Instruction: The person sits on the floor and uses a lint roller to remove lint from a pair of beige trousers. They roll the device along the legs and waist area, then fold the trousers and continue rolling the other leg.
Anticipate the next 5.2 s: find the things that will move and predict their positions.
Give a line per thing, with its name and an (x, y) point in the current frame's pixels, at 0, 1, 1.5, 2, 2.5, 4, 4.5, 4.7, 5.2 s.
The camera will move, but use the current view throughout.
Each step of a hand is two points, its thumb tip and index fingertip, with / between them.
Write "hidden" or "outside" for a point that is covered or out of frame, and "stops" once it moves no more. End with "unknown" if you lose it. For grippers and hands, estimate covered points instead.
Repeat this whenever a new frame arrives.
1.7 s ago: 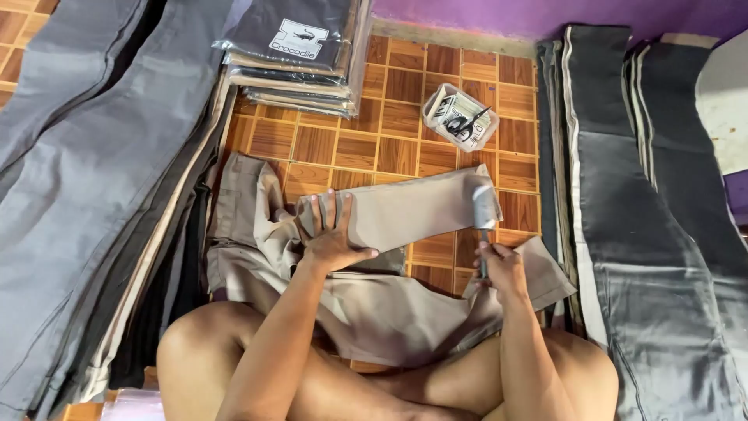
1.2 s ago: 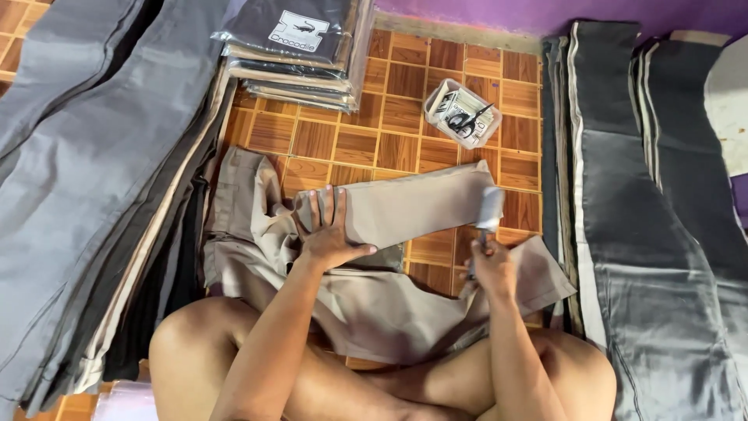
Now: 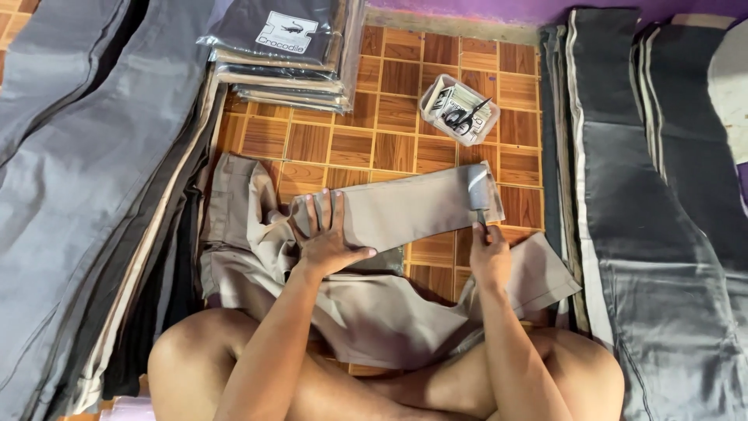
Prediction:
lint roller: (479, 196) (413, 206) (387, 237) (386, 241) (429, 223) (464, 188) (378, 230) (460, 196) (444, 190)
right hand: (471, 226)/(473, 231) (434, 248)/(440, 249) (417, 267)/(422, 267) (413, 271)/(415, 271) (442, 265)/(447, 255) (463, 225)/(469, 229) (402, 250)/(404, 254) (460, 230)/(459, 239) (451, 217)/(466, 209)

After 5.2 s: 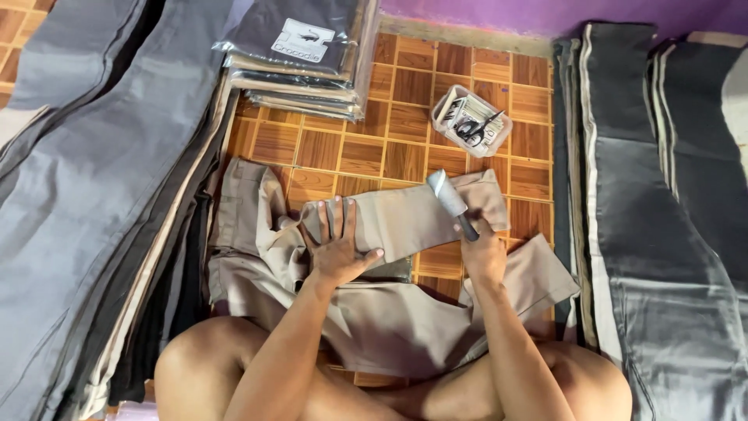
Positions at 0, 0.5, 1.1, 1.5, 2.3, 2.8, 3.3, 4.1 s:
lint roller: (451, 201) (666, 217) (520, 192) (514, 196) (444, 227) (359, 258) (379, 249) (390, 260)
beige trousers: (368, 288) (384, 247) (381, 251) (378, 259) (375, 267) (382, 261) (376, 266) (373, 270)
left hand: (379, 253)/(353, 205) (346, 205)/(346, 177) (362, 266)/(332, 207) (345, 285)/(328, 215) (343, 282)/(304, 223) (351, 287)/(296, 225) stops
right hand: (458, 229)/(473, 221) (579, 206)/(590, 201) (505, 226)/(510, 219) (503, 236)/(507, 226) (441, 255)/(439, 256) (382, 284)/(381, 283) (397, 282)/(396, 280) (405, 293)/(402, 289)

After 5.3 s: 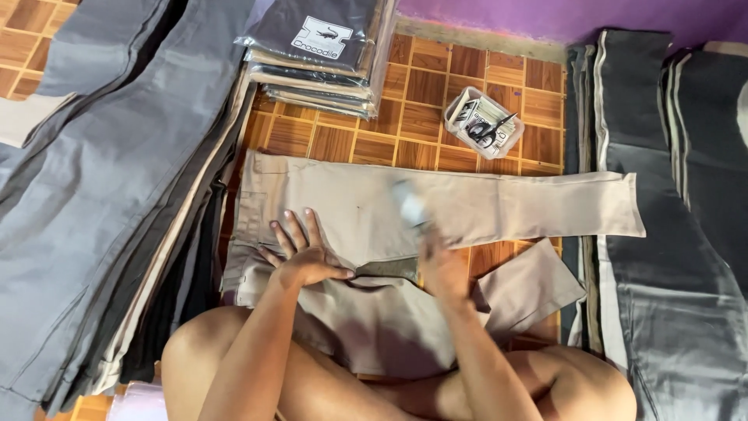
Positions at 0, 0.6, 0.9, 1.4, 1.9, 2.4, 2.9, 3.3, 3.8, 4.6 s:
lint roller: (413, 212) (364, 207) (502, 196) (397, 190) (397, 218) (488, 218) (484, 222) (371, 262) (448, 237) (378, 270)
beige trousers: (383, 255) (363, 255) (374, 254) (372, 255) (375, 256) (383, 260) (380, 260) (393, 254) (388, 257) (395, 260)
right hand: (426, 243)/(431, 241) (376, 236)/(387, 230) (485, 222)/(494, 222) (400, 218)/(414, 221) (407, 251)/(419, 242) (475, 249)/(479, 244) (474, 254)/(477, 249) (393, 291)/(394, 291) (447, 268)/(449, 270) (398, 305)/(399, 295)

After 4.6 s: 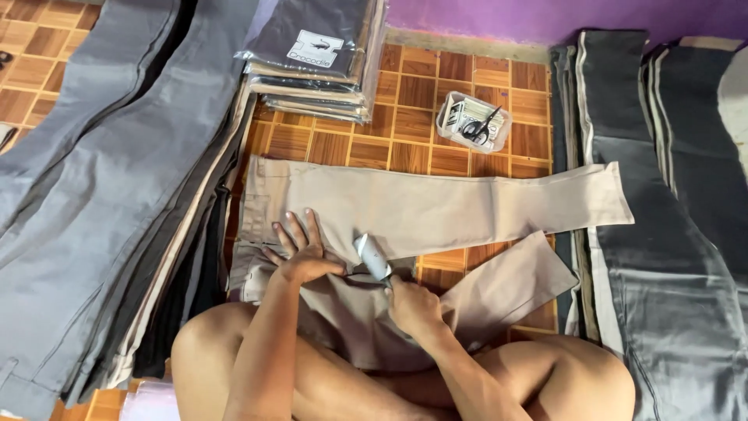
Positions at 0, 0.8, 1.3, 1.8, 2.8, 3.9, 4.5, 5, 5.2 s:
lint roller: (376, 262) (432, 230) (383, 227) (395, 206) (454, 209) (399, 220) (529, 222) (464, 216) (488, 220)
beige trousers: (392, 251) (381, 254) (377, 254) (378, 248) (378, 251) (380, 251) (401, 251) (417, 262) (416, 264)
left hand: (349, 270)/(306, 212) (350, 271)/(306, 212) (350, 271)/(305, 212) (349, 272)/(305, 212) (349, 271)/(306, 211) (356, 268)/(307, 212) (394, 237)/(389, 209) (487, 332)/(503, 320) (489, 317)/(494, 317)
right hand: (396, 295)/(397, 286) (444, 262)/(445, 260) (398, 254)/(403, 253) (407, 232)/(413, 231) (450, 238)/(458, 244) (406, 250)/(417, 257) (516, 244)/(509, 250) (484, 241)/(479, 251) (498, 245)/(494, 248)

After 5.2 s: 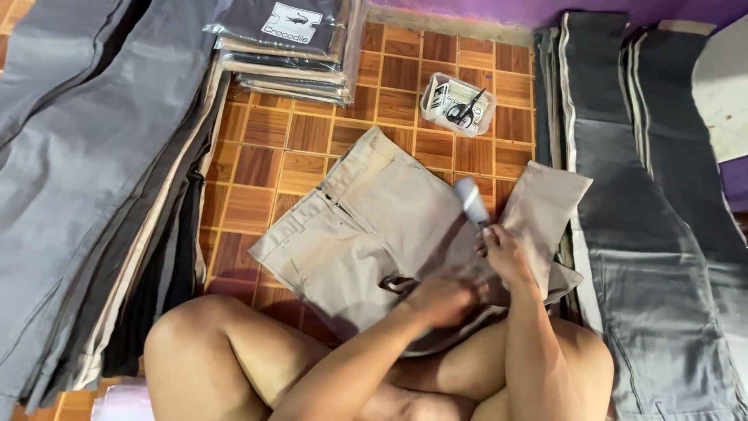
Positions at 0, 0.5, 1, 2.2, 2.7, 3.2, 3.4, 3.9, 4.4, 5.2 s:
lint roller: (475, 207) (443, 217) (434, 219) (397, 269) (390, 249) (404, 202) (400, 205) (459, 205) (430, 205) (413, 215)
beige trousers: (403, 251) (403, 252) (397, 256) (397, 246) (400, 245) (397, 247) (396, 249) (400, 253) (409, 268) (405, 264)
left hand: (476, 303)/(481, 303) (375, 217)/(358, 188) (369, 262)/(307, 208) (344, 269)/(290, 216) (339, 262)/(290, 216) (344, 263)/(289, 216) (345, 263)/(289, 216) (342, 269)/(303, 223) (343, 210)/(326, 198) (344, 203)/(339, 206)
right hand: (484, 231)/(480, 235) (466, 233)/(464, 243) (452, 243)/(452, 244) (431, 272)/(430, 277) (422, 258)/(421, 264) (418, 231)/(422, 231) (412, 234)/(417, 229) (434, 241)/(440, 249) (449, 233)/(448, 227) (436, 227)/(437, 234)

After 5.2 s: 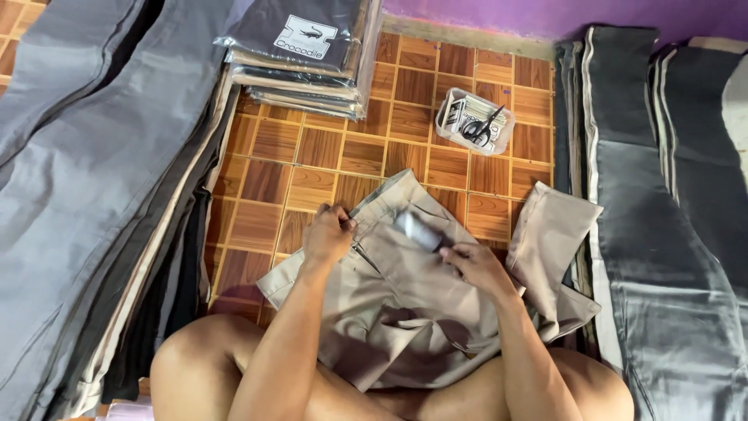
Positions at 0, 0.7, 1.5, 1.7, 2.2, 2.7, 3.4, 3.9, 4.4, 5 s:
lint roller: (424, 235) (402, 264) (409, 231) (391, 261) (361, 290) (353, 309) (363, 261) (366, 265) (364, 268) (364, 247)
beige trousers: (415, 287) (415, 289) (415, 286) (414, 290) (418, 268) stops
left hand: (353, 222)/(348, 224) (353, 221)/(347, 222) (352, 221)/(347, 221) (351, 221)/(347, 220) (332, 219)/(328, 216) (331, 220)/(328, 215) stops
right hand: (447, 249)/(449, 255) (433, 267)/(433, 273) (429, 257)/(429, 259) (418, 275)/(414, 272) (386, 292)/(388, 285) (378, 296)/(380, 287) (388, 277)/(394, 272) (392, 273)/(396, 273) (383, 281)/(388, 277) (387, 276)/(389, 271)

